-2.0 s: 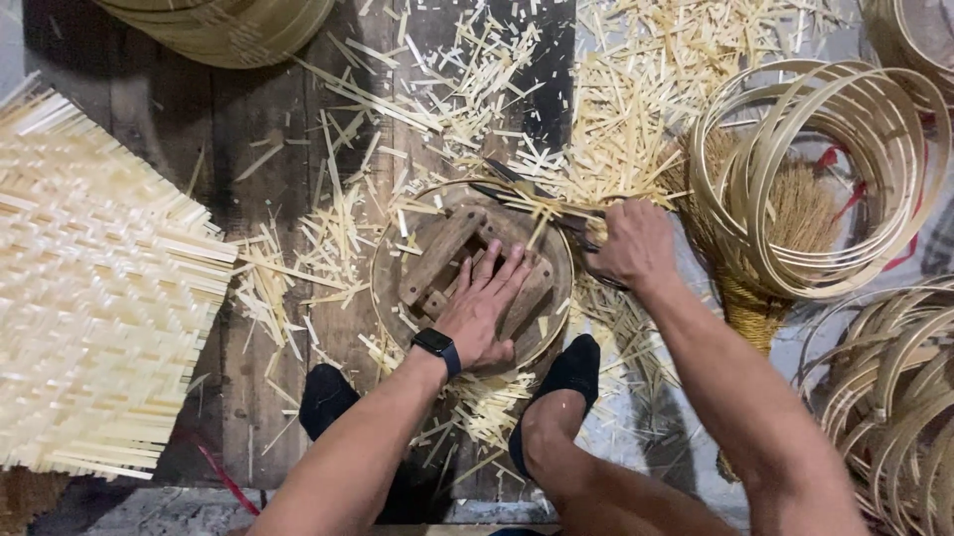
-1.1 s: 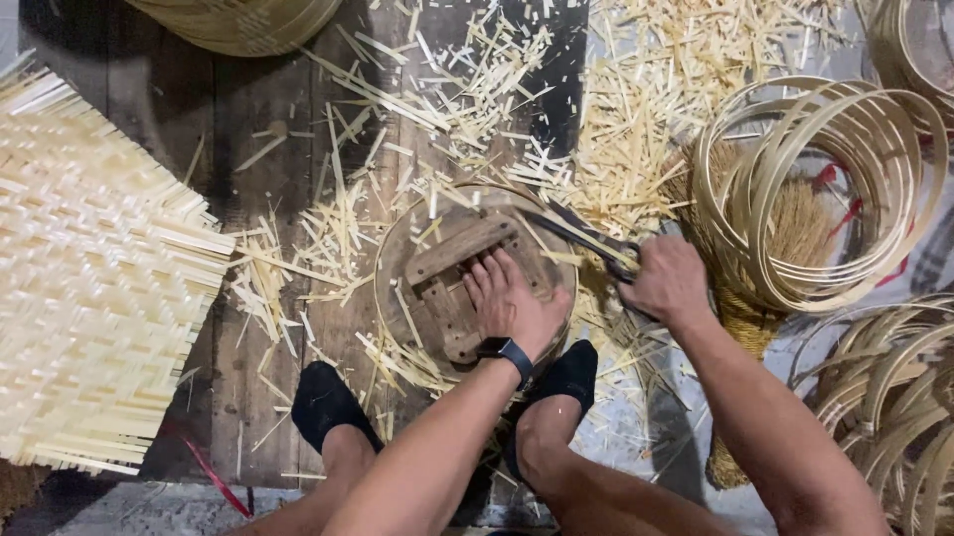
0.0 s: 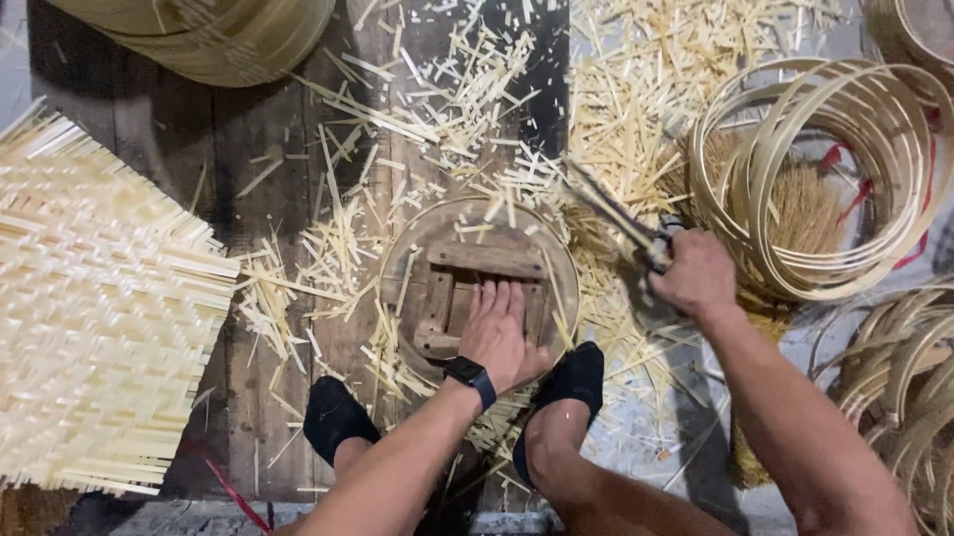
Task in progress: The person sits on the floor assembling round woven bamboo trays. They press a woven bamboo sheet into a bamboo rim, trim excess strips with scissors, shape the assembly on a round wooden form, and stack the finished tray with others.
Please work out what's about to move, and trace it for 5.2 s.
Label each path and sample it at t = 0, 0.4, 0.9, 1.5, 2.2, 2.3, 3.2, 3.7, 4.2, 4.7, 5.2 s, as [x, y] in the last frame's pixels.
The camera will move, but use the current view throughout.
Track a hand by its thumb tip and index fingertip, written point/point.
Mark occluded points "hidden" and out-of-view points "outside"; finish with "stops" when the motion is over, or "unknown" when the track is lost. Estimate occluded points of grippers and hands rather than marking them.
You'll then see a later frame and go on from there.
black scissors: [634, 231] [604, 233] [654, 232] stops
round wooden form: [480, 295] [487, 293] [501, 305] [501, 305] [487, 300] [489, 288] [488, 259] [522, 233] [589, 294] [494, 276] [510, 270]
round woven bamboo tray: [480, 296] [488, 294] [499, 305] [499, 305] [487, 300] [489, 288] [488, 259] [486, 217] [370, 183] [470, 256] [473, 236]
left hand: [543, 354]/[511, 282] [535, 367]/[518, 288] [533, 195]/[514, 205] [538, 208]/[512, 221] [419, 220]/[412, 223] [399, 253]/[390, 257] [448, 344]/[441, 345] [461, 341]/[426, 262] [206, 172]/[256, 211] [374, 166]/[379, 189] [522, 358]/[543, 310]
right hand: [642, 265]/[674, 266] [631, 266]/[647, 264] [613, 285]/[628, 269] [584, 278]/[589, 284] [572, 310]/[574, 311] [573, 314]/[576, 312] [573, 299]/[577, 310] [493, 279]/[500, 241] [607, 315]/[574, 291] [583, 332]/[569, 353] [580, 342]/[586, 327]

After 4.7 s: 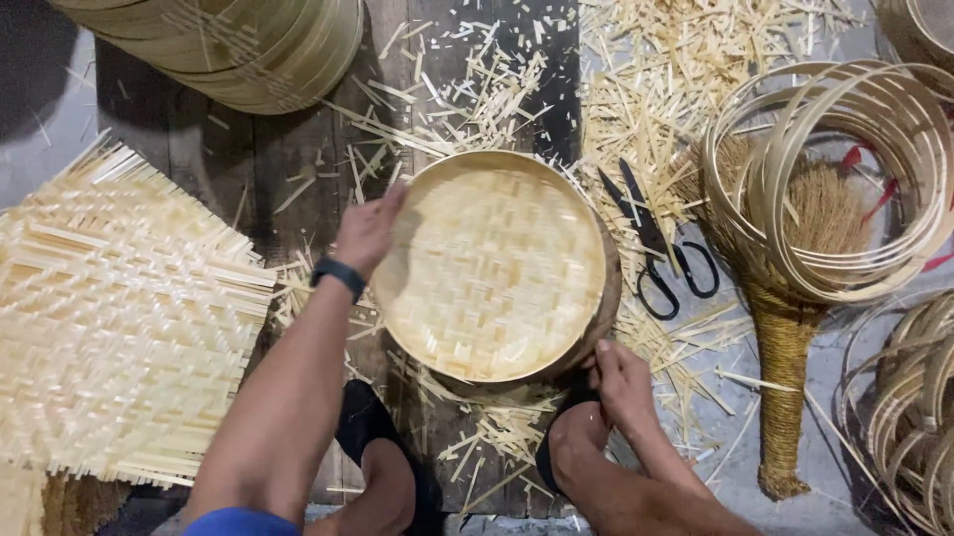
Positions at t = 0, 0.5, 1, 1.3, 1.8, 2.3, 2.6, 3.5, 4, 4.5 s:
round wooden form: [514, 290] [528, 282] [536, 277] [537, 272] [537, 272] [537, 272] [537, 272] hidden hidden hidden
round woven bamboo tray: [489, 266] [491, 247] [497, 222] outside outside outside hidden hidden hidden hidden
square woven bamboo sheet: [112, 316] [112, 316] [112, 316] [112, 316] [112, 316] [112, 316] [91, 306] [504, 311] [551, 291] [529, 280]
left hand: [403, 188]/[409, 210] [540, 363]/[558, 316] [477, 345]/[499, 314] [308, 60]/[332, 60] outside [251, 99]/[169, 4] [238, 337]/[199, 311] [428, 378]/[482, 326] [463, 292]/[410, 261] [457, 282]/[458, 288]
right hand: [602, 343]/[590, 364] [598, 350]/[604, 336] [593, 349]/[604, 345] [598, 347]/[609, 342] [590, 340]/[603, 331] [598, 342]/[610, 325] [600, 341]/[610, 329] [677, 302]/[648, 295] [634, 307]/[643, 290] [536, 333]/[541, 285]

